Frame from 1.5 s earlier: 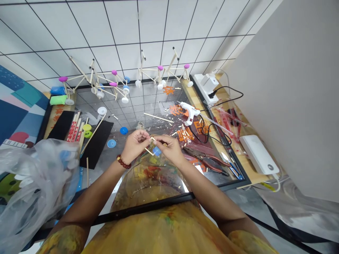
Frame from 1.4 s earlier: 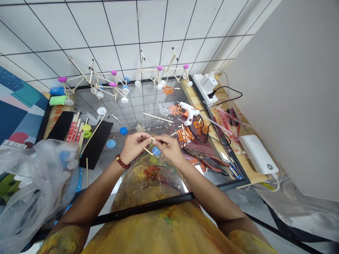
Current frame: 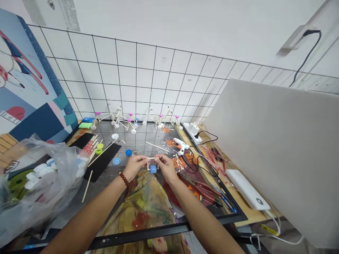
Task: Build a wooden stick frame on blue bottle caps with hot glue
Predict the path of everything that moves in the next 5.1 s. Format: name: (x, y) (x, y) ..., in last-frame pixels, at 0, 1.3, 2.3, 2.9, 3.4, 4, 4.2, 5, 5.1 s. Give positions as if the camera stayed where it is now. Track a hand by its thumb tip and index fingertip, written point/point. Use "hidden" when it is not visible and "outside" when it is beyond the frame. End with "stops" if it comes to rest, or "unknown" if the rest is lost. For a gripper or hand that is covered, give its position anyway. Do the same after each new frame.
wooden stick frame with blue bottle caps: (153, 164) (152, 164) (151, 155) (145, 158) (151, 156) (152, 155) (150, 155) (162, 149) (157, 152)
left hand: (150, 159)/(150, 160) (148, 156)/(149, 154) (153, 163)/(148, 155) (147, 163)/(150, 161) (150, 158)/(152, 156) (147, 157)/(146, 157) (150, 160)/(149, 156) (142, 153)/(139, 150) (145, 155)/(143, 153)
right hand: (154, 159)/(154, 158) (154, 159)/(153, 159) (155, 158)/(155, 156) (150, 162)/(149, 160) (155, 158)/(155, 158) (155, 158)/(155, 158) (152, 162)/(151, 162) (166, 152)/(166, 153) (161, 155)/(161, 155)

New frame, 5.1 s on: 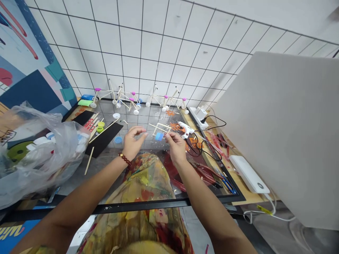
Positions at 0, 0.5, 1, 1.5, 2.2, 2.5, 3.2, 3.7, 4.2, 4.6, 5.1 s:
wooden stick frame with blue bottle caps: (161, 132) (153, 139) (153, 143) (157, 135) (153, 135) (155, 138) (152, 142) (149, 143) (152, 144) (152, 143) (154, 139)
left hand: (148, 134)/(146, 131) (150, 134)/(151, 133) (149, 136)/(151, 141) (138, 129)/(131, 129) (150, 138)/(155, 136) (152, 139)/(156, 137) (149, 136)/(148, 134) (148, 136)/(148, 134) (148, 137)/(150, 136) (149, 137)/(148, 135) (156, 148)/(153, 137)
right hand: (166, 134)/(165, 135) (157, 140)/(156, 140) (157, 141)/(156, 141) (160, 137)/(161, 138) (158, 138)/(157, 133) (159, 137)/(159, 138) (156, 141)/(156, 143) (156, 140)/(156, 142) (154, 143)/(155, 142) (155, 142)/(155, 142) (159, 138)/(159, 139)

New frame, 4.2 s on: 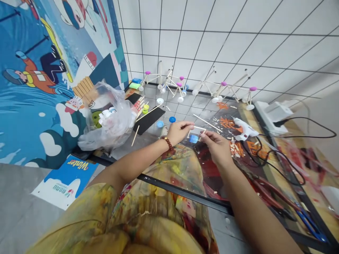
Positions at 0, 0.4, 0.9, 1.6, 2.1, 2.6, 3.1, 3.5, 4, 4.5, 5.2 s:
wooden stick frame with blue bottle caps: (196, 135) (197, 134) (201, 130) (198, 132) (201, 139) (198, 134) (197, 135) (197, 134) (199, 135) (200, 134) (203, 136)
left hand: (193, 127)/(195, 126) (194, 126)/(194, 124) (202, 140)/(199, 128) (199, 128)/(198, 127) (203, 135)/(200, 130) (199, 128)/(193, 125) (196, 128)/(194, 128) (195, 129)/(193, 123) (198, 130)/(195, 127) (199, 127)/(195, 128) (202, 129)/(196, 130)
right hand: (200, 135)/(200, 134) (202, 133)/(200, 134) (210, 130)/(206, 131) (203, 133)/(203, 128) (203, 133)/(200, 130) (201, 133)/(199, 135) (201, 133)/(200, 139) (201, 133)/(199, 133) (207, 131)/(203, 130) (209, 130)/(205, 130) (218, 127)/(207, 133)

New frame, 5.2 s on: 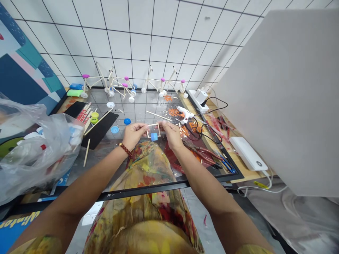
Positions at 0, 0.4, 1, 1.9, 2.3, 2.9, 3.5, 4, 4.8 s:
wooden stick frame with blue bottle caps: (154, 131) (154, 133) (153, 133) (153, 123) (154, 124) (157, 121) (150, 130) (152, 133) (151, 125)
left hand: (150, 126)/(148, 127) (152, 126)/(149, 128) (151, 125)/(148, 128) (155, 134)/(145, 123) (150, 125)/(152, 125) (150, 125)/(151, 124) (148, 124)/(148, 124) (152, 127)/(151, 126) (152, 130)/(150, 125)
right hand: (161, 121)/(157, 128) (157, 123)/(158, 129) (157, 123)/(157, 130) (156, 125)/(155, 127) (157, 124)/(155, 120) (159, 122)/(159, 124) (154, 127)/(154, 123) (157, 126)/(157, 126) (154, 127)/(155, 126)

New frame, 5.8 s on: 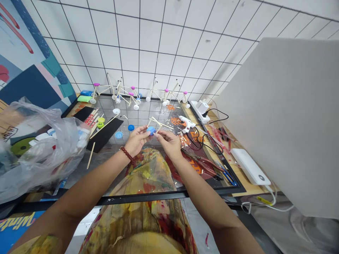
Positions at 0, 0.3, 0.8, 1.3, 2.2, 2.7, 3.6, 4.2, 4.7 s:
wooden stick frame with blue bottle caps: (154, 128) (152, 132) (158, 131) (155, 128) (154, 132) (153, 131) (151, 140) (153, 135) (160, 134)
left hand: (151, 133)/(147, 128) (149, 133)/(153, 134) (153, 135)/(151, 131) (152, 133)/(149, 131) (152, 136)/(150, 134) (149, 130)/(148, 127) (144, 127)/(145, 128) (152, 144)/(149, 138) (145, 136)/(145, 132)
right hand: (156, 135)/(156, 133) (158, 134)/(156, 128) (161, 130)/(160, 133) (160, 133)/(159, 134) (155, 136)/(158, 137) (156, 136)/(157, 138) (154, 140)/(156, 141) (153, 140)/(156, 139) (158, 135)/(161, 136)

